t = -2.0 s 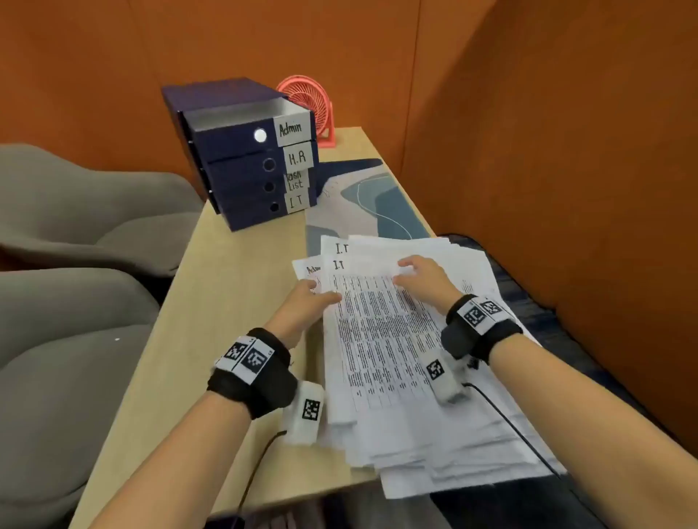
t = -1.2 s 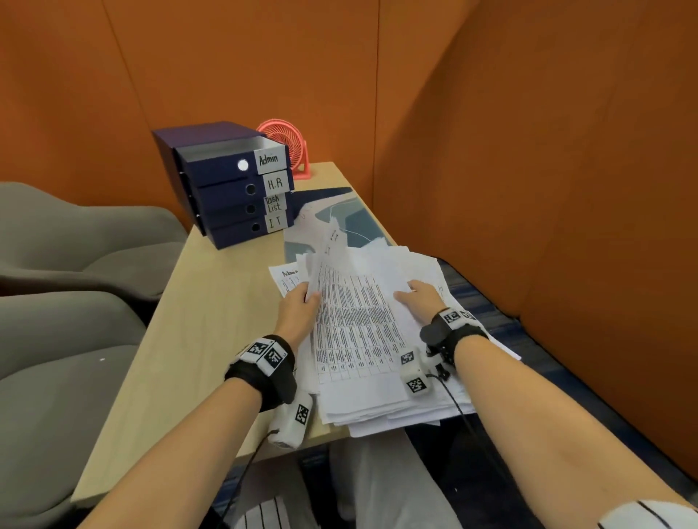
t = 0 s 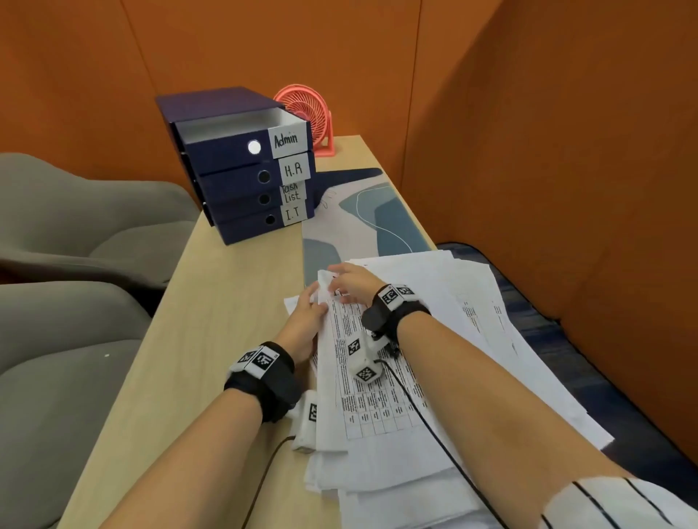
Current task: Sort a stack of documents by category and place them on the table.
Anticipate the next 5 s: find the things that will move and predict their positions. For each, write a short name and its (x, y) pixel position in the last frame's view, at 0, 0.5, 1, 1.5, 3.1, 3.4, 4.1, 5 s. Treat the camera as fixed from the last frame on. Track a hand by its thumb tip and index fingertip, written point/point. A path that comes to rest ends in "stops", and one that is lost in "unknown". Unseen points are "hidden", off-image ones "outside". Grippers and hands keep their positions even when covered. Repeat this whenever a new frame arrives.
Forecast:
printed sheets headed IT: (382, 365) (394, 366) (400, 366) (393, 371) (348, 209) (346, 196) stops
printed sheets with faint Task list heading: hidden hidden hidden hidden (391, 330) (391, 330) (413, 366) (414, 368)
left hand: (325, 304)/(325, 285) (333, 311)/(335, 298) (333, 324)/(339, 319) (308, 294)/(337, 307) unknown
right hand: (331, 289)/(327, 271) (412, 289)/(421, 272) (451, 294)/(452, 297) (424, 292)/(427, 280) (382, 221)/(385, 223) (383, 216)/(383, 218) (437, 326)/(450, 304) (459, 315)/(473, 286)

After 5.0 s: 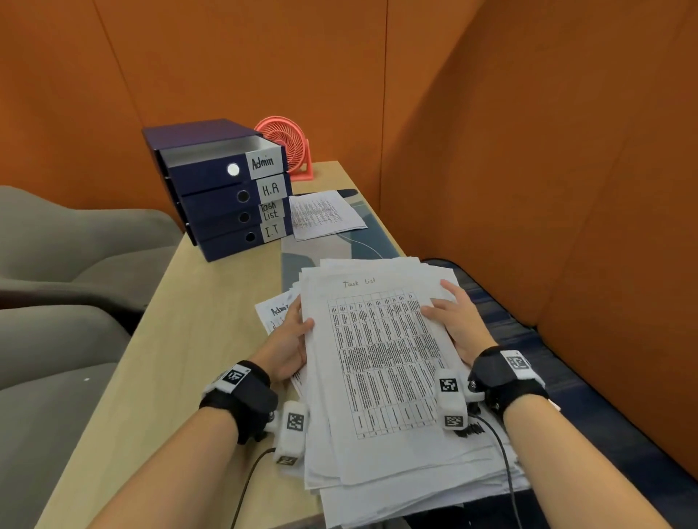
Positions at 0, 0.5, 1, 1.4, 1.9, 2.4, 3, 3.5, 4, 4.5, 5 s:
printed sheets with faint Task list heading: (384, 362) (386, 363) (387, 368) (386, 368) (385, 369) (386, 368) (390, 370) (349, 248) (343, 218) (245, 275) (216, 280)
left hand: (315, 321)/(317, 294) (313, 319)/(328, 313) (305, 313)/(328, 310) (317, 319)/(334, 313) (298, 310)/(328, 315) (321, 329)/(338, 323) (312, 324)/(300, 298) (285, 243)/(288, 216) (282, 275)/(281, 278) (196, 307)/(196, 303) (237, 327)/(240, 297)
right hand: (423, 311)/(435, 285) (437, 318)/(439, 317) (427, 321)/(423, 315) (425, 319)/(425, 298) (430, 315)/(424, 309) (420, 317)/(414, 301) (415, 297)/(410, 307) (407, 211)/(409, 196) (370, 253)/(375, 246) (365, 319)/(390, 291) (377, 327)/(411, 301)

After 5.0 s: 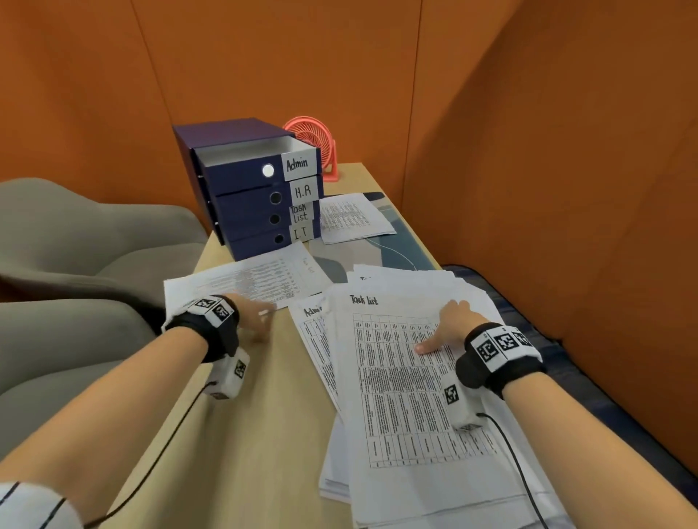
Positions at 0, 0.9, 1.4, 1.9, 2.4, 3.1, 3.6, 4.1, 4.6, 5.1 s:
printed sheets with bold Task list heading: (412, 384) (416, 392) (434, 389) (435, 380) (438, 363) (435, 250) (312, 258) (251, 285) (251, 296) (251, 296)
left hand: (268, 333)/(270, 301) (340, 330)/(339, 320) (361, 332)/(369, 329) (363, 308)/(366, 306) (379, 315)/(380, 305) (351, 280)/(350, 297) (285, 302)/(283, 295) (254, 303)/(255, 298) (340, 337)/(340, 339) (410, 362)/(418, 352)
right hand: (414, 340)/(449, 313) (426, 336)/(448, 314) (461, 328)/(465, 326) (466, 309)/(460, 306) (482, 295)/(478, 282) (454, 283)/(459, 268) (354, 314)/(360, 293) (409, 340)/(449, 308) (420, 338)/(447, 306) (382, 336)/(389, 332)

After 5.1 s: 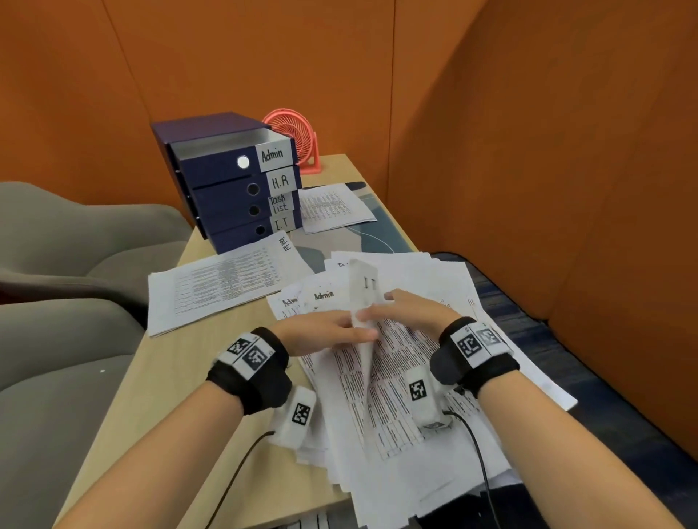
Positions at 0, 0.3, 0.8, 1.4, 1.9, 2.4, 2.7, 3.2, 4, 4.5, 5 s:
fanned printed sheets headed IT: (387, 371) (392, 379) (373, 381) (364, 387) (379, 389) (382, 391) (376, 384) (390, 383) (394, 371) (413, 372) (330, 283)
left hand: (378, 334)/(388, 327) (364, 353)/(371, 324) (308, 298)/(308, 294) (343, 303)/(342, 302) (352, 288)/(361, 298) (353, 283)/(360, 287) (335, 303)/(347, 306) (369, 307)/(378, 312) (371, 345)/(355, 309) (363, 320)/(333, 300) (291, 311)/(303, 289)
right hand: (354, 314)/(363, 310) (357, 330)/(381, 285) (381, 310)/(389, 265) (322, 318)/(354, 306) (347, 297)/(353, 305) (345, 303)/(351, 301) (394, 298)/(399, 306) (384, 304)/(390, 305) (382, 288)/(393, 305) (417, 309)/(412, 312) (369, 254)/(421, 205)

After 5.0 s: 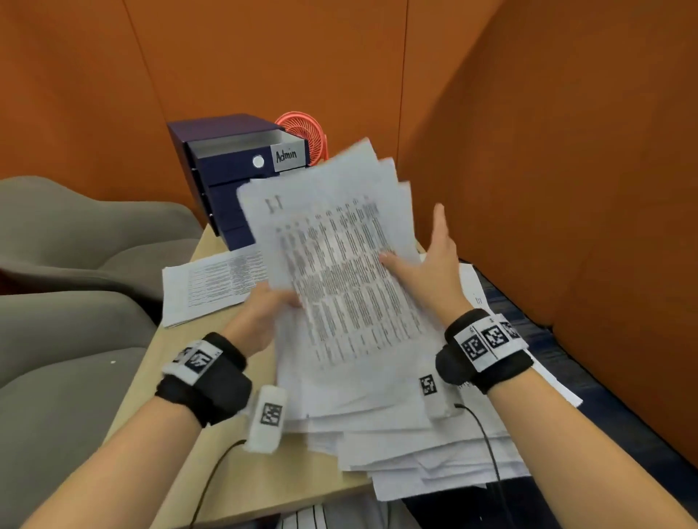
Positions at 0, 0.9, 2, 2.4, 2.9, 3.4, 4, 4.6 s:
fanned printed sheets headed IT: (344, 278) (219, 356) (216, 348) stops
printed sheets headed Admin: (381, 352) (381, 352) (392, 345) (391, 342) (401, 341) (393, 337) (393, 331) (392, 342)
left hand: (303, 305)/(315, 284) (216, 323)/(221, 293) (362, 286)/(372, 278) (377, 298)/(393, 304) (354, 295)/(375, 298) (369, 302)/(377, 297) (339, 300)/(362, 302) (378, 317)/(373, 295)
right hand: (380, 252)/(431, 207) (372, 334)/(381, 302) (381, 281)/(393, 280) (386, 302)/(378, 307) (403, 303)/(407, 271) (395, 293)/(393, 305) (426, 290)/(420, 293) (383, 296)/(385, 309)

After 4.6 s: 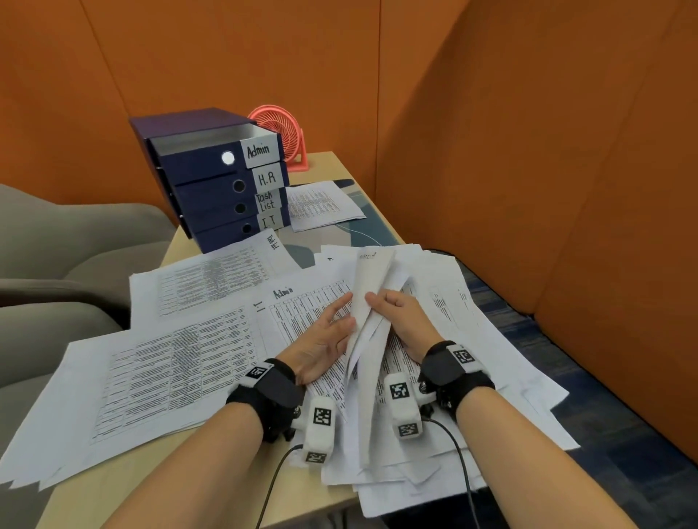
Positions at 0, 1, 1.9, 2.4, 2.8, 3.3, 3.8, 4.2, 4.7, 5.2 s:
printed sheets headed Admin: (373, 349) (393, 349) (382, 343) (417, 353) (419, 353) (383, 347) (387, 206) (379, 220) (308, 198) (373, 227)
left hand: (360, 319)/(355, 295) (342, 286)/(344, 266) (380, 305)/(389, 301) (323, 307)/(314, 284) (339, 283)/(335, 267) (351, 323)/(347, 312) (360, 200)/(346, 176) (340, 241)/(335, 234) (327, 220)/(326, 237) (361, 236)/(360, 239)
right hand: (365, 296)/(368, 309) (402, 294)/(402, 300) (352, 282)/(358, 277) (393, 289)/(391, 288) (408, 279)/(404, 276) (378, 299)/(378, 287) (443, 182)/(440, 154) (405, 268)/(409, 243) (377, 328)/(395, 297) (385, 336)/(391, 285)

